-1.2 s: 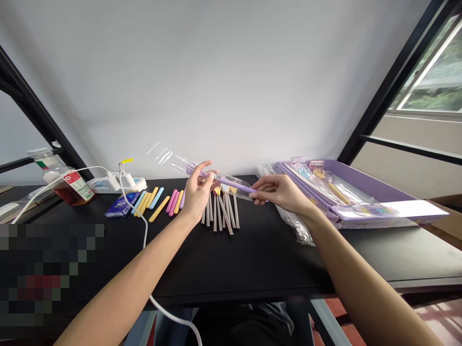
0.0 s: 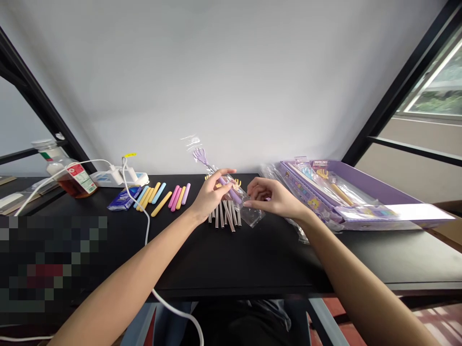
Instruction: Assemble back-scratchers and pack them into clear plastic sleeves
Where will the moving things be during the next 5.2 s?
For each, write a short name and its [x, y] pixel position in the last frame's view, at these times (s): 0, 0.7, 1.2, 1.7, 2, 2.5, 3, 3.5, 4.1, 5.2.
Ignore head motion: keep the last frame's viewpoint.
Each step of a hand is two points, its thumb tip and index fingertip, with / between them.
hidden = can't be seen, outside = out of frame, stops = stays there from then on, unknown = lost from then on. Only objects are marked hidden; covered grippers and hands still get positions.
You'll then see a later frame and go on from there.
purple back-scratcher in clear sleeve: [222, 181] [221, 179] [232, 190] [258, 230] [269, 245] [268, 245] [267, 244] [268, 244] [269, 245] [272, 249]
pink label card: hidden hidden hidden [256, 191] [260, 192] [260, 192] [260, 189] [258, 184] [243, 183] [240, 188]
left hand: [234, 183]/[237, 173] [239, 184]/[239, 172] [239, 182]/[244, 172] [232, 191]/[234, 185] [237, 197]/[243, 189] [231, 191]/[234, 191] [227, 186]/[234, 186] [231, 191]/[236, 186] [236, 182]/[236, 185] [241, 186]/[243, 188]
right hand: [247, 204]/[251, 197] [248, 199]/[256, 199] [255, 219]/[258, 218] [260, 205]/[260, 204] [261, 193]/[262, 192] [265, 196]/[264, 193] [264, 191]/[264, 189] [261, 189]/[259, 183] [254, 184]/[246, 182] [253, 187]/[246, 188]

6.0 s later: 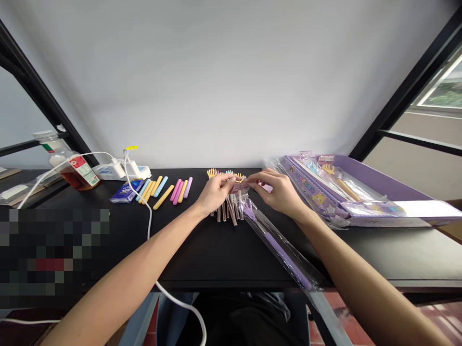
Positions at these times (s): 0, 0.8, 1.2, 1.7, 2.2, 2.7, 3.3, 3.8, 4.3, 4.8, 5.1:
purple back-scratcher in clear sleeve: [274, 243] [275, 244] [275, 245] [275, 245] [278, 251] [278, 255] [264, 213] [277, 184] [362, 157] [349, 178] hidden
pink label card: [242, 183] [239, 185] [240, 188] [240, 190] [242, 194] [250, 197] [233, 166] [237, 150] [349, 121] [330, 152] hidden
left hand: [243, 178]/[245, 181] [240, 178]/[242, 180] [235, 177]/[241, 177] [239, 176]/[241, 181] [247, 203]/[245, 178] [250, 206]/[252, 174] [241, 175]/[236, 153] [262, 169]/[247, 159] [318, 184]/[323, 181] [325, 190]/[329, 189] [264, 169]/[266, 173]
right hand: [253, 183]/[245, 184] [251, 187]/[238, 183] [250, 190]/[235, 186] [253, 188]/[258, 188] [252, 222]/[265, 210] [253, 222]/[272, 208] [259, 219]/[269, 219] [284, 192]/[288, 205] [350, 162]/[356, 162] [332, 166]/[331, 168] [281, 148]/[278, 152]

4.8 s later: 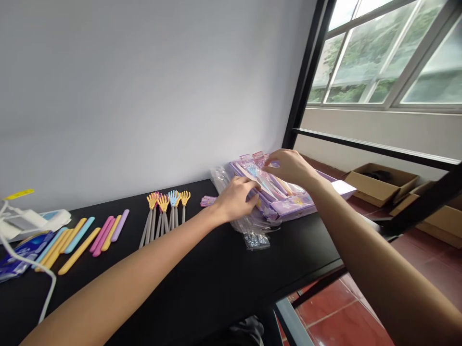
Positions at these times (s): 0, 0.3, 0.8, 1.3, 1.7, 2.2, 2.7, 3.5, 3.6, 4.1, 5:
bunch of pastel handles: [81, 240] [81, 240] [81, 240] [87, 240] [92, 239] [119, 234] [124, 235] [120, 237] stops
telescopic metal rod with yellow claw: [184, 209] hidden hidden hidden hidden hidden [183, 221] [186, 210] [181, 210] [181, 207] [175, 182]
yellow handle grip: hidden hidden hidden hidden hidden hidden hidden [105, 264] [107, 258] [107, 251] [138, 228]
left hand: [257, 195]/[262, 192] [198, 187]/[203, 190] [129, 216]/[136, 207] [113, 211]/[113, 208] [113, 213]/[113, 214] [126, 215]/[126, 216] [135, 217]/[140, 216] [114, 243]/[122, 229] [112, 255]/[119, 238] [111, 252]/[126, 229] [141, 232]/[150, 220]
right hand: [263, 169]/[264, 170] [204, 165]/[206, 168] [149, 222]/[149, 217] [154, 223]/[151, 219] [159, 240]/[155, 225] [166, 228]/[163, 218] [189, 219]/[186, 217] [185, 212]/[184, 195] [179, 214]/[178, 196] [177, 208]/[176, 197] [169, 179]/[178, 179]

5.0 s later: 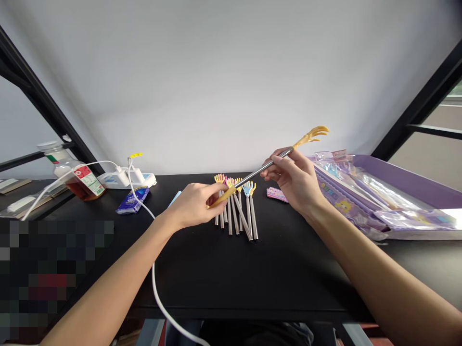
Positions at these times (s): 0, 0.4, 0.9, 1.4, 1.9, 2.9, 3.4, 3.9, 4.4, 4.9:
telescopic metal rod with yellow claw: [274, 161] [275, 166] [273, 178] [269, 175] [265, 175] [257, 181] [256, 186] [241, 184] [253, 174] [280, 172]
yellow handle grip: [222, 198] [218, 186] [222, 191] [218, 188] [220, 191] [222, 196] [224, 198] [213, 190] [211, 191] hidden
left hand: [224, 202]/[230, 194] [222, 187]/[226, 187] [225, 194]/[229, 192] [223, 191]/[228, 186] [226, 193]/[229, 187] [231, 195]/[233, 200] [239, 197]/[235, 209] [220, 192]/[225, 187] [222, 189]/[224, 189] [225, 190]/[228, 186]
right hand: [272, 157]/[275, 160] [275, 164]/[277, 165] [266, 181]/[267, 181] [272, 168]/[271, 166] [272, 162]/[269, 169] [263, 169]/[241, 172] [256, 177]/[235, 177] [269, 167]/[260, 174] [270, 169]/[275, 172] [297, 143]/[288, 164]

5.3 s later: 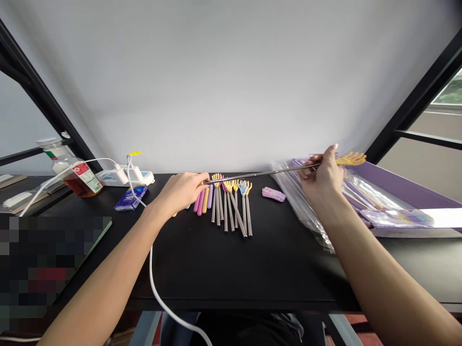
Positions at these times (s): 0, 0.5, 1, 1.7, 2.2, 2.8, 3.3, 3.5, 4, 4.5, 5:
telescopic metal rod with yellow claw: [280, 171] [295, 173] [304, 173] [271, 172] [281, 170] [283, 177] [256, 181] [258, 175] [289, 172] [278, 167] [271, 173]
yellow handle grip: hidden hidden [184, 187] hidden hidden [191, 184] [230, 183] [211, 179] [172, 170] [193, 170] [222, 177]
left hand: [204, 184]/[207, 185] [188, 179]/[188, 183] [221, 184]/[221, 185] [197, 175]/[199, 176] [199, 176]/[200, 175] [202, 183]/[201, 186] [235, 184]/[229, 191] [228, 180]/[224, 186] [178, 172]/[181, 173] [202, 175]/[205, 171] [227, 182]/[226, 184]
right hand: [337, 141]/[321, 160] [364, 141]/[361, 159] [350, 135]/[327, 161] [362, 147]/[352, 163] [365, 151]/[360, 162] [394, 153]/[363, 167] [270, 173]/[275, 186] [280, 161]/[279, 165] [450, 165]/[411, 172] unknown

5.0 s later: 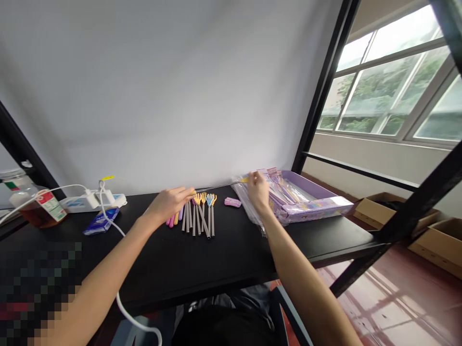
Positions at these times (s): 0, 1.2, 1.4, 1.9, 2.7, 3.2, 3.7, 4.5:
telescopic metal rod with yellow claw: [224, 185] [216, 182] [216, 184] [216, 186] [201, 177] [205, 176] [212, 178] [197, 177]
yellow handle grip: [188, 192] [198, 191] [199, 197] [207, 216] [206, 204] stops
empty clear plastic sleeve: hidden hidden hidden [254, 202] [230, 190] [231, 218] [227, 218] [201, 194]
left hand: [191, 196]/[192, 198] [205, 191]/[206, 194] [207, 196]/[208, 194] [219, 197]/[218, 204] [206, 184]/[212, 188] [206, 185]/[212, 194] [212, 190]/[215, 192] [206, 187]/[204, 187]
right hand: [249, 172]/[249, 181] [221, 170]/[223, 180] [223, 174]/[222, 174] [253, 197]/[251, 193] [212, 202]/[211, 202] [220, 200]/[206, 191] [213, 194]/[218, 199] [201, 205]/[205, 205]

